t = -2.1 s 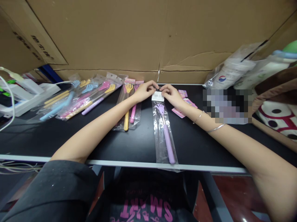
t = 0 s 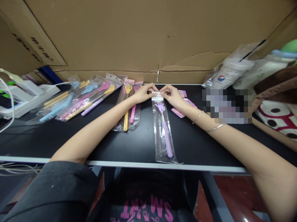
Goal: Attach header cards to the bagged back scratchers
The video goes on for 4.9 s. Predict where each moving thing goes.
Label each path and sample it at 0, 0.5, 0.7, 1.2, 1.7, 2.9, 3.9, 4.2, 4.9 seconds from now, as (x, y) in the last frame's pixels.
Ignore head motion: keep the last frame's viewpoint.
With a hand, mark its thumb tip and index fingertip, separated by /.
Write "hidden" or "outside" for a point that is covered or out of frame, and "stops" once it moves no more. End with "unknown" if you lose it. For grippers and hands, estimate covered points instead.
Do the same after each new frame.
left hand: (160, 95)/(157, 93) (159, 95)/(156, 93) (159, 94)/(157, 92) (156, 93)/(157, 90) (158, 93)/(155, 91) (154, 93)/(156, 90) (156, 96)/(157, 90) (155, 96)/(157, 90) (157, 86)/(157, 84)

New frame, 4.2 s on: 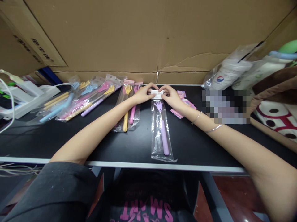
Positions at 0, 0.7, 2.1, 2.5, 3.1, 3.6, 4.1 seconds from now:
bagged purple back scratcher: (162, 128) (164, 128) (170, 128) (167, 126) (150, 125) (159, 126) (159, 125)
left hand: (155, 96)/(157, 91) (157, 87)/(156, 85) (155, 92)/(157, 87) (155, 90)/(157, 87) (154, 91)/(156, 88) (154, 91)/(155, 89) (153, 90)/(153, 89)
right hand: (162, 97)/(160, 92) (159, 94)/(162, 92) (162, 89)/(163, 93) (162, 91)/(161, 96) stops

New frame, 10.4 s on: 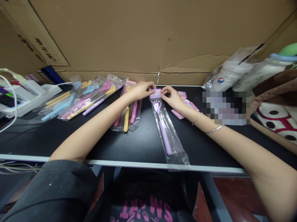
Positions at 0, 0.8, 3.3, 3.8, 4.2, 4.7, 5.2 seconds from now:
bagged purple back scratcher: (165, 128) (133, 116) (129, 115) stops
pink and white header card: (155, 94) (138, 82) (133, 83) stops
bagged pink back scratcher: (92, 97) (92, 97) hidden hidden (94, 94) (108, 90) (134, 96)
left hand: (154, 92)/(154, 90) (135, 79)/(138, 78) unknown
right hand: (161, 96)/(162, 93) (163, 96)/(161, 94) (161, 97)/(157, 98) stops

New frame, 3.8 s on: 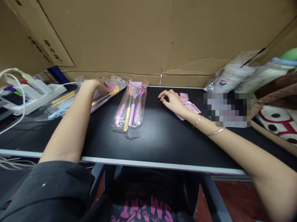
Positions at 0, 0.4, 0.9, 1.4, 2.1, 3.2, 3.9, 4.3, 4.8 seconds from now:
bagged pink back scratcher: hidden (98, 94) (112, 90) (138, 97) (153, 115) (160, 113) (159, 110) (160, 111) (167, 111)
right hand: (163, 99)/(159, 99) (164, 99)/(161, 98) (164, 98)/(159, 100) (165, 98)/(160, 99) (163, 94)/(161, 95) (164, 91)/(165, 94) (158, 94)/(162, 92) (159, 96)/(163, 92) (162, 96)/(161, 93)

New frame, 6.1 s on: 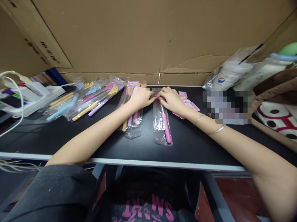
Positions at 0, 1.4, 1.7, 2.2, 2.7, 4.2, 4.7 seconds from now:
bagged pink back scratcher: (163, 117) (164, 127) stops
pink header card: (183, 95) (183, 95) (183, 95) (183, 95) (183, 95) (175, 95) (166, 94)
left hand: (157, 97)/(152, 99) (154, 86)/(155, 86) (155, 87)/(156, 86) (151, 91)/(156, 87) (153, 88)/(155, 88) stops
right hand: (160, 98)/(157, 99) (157, 99)/(155, 102) (157, 99)/(155, 102) (156, 99)/(154, 102) (157, 99)/(154, 102) (171, 94)/(174, 92) (162, 85)/(166, 93)

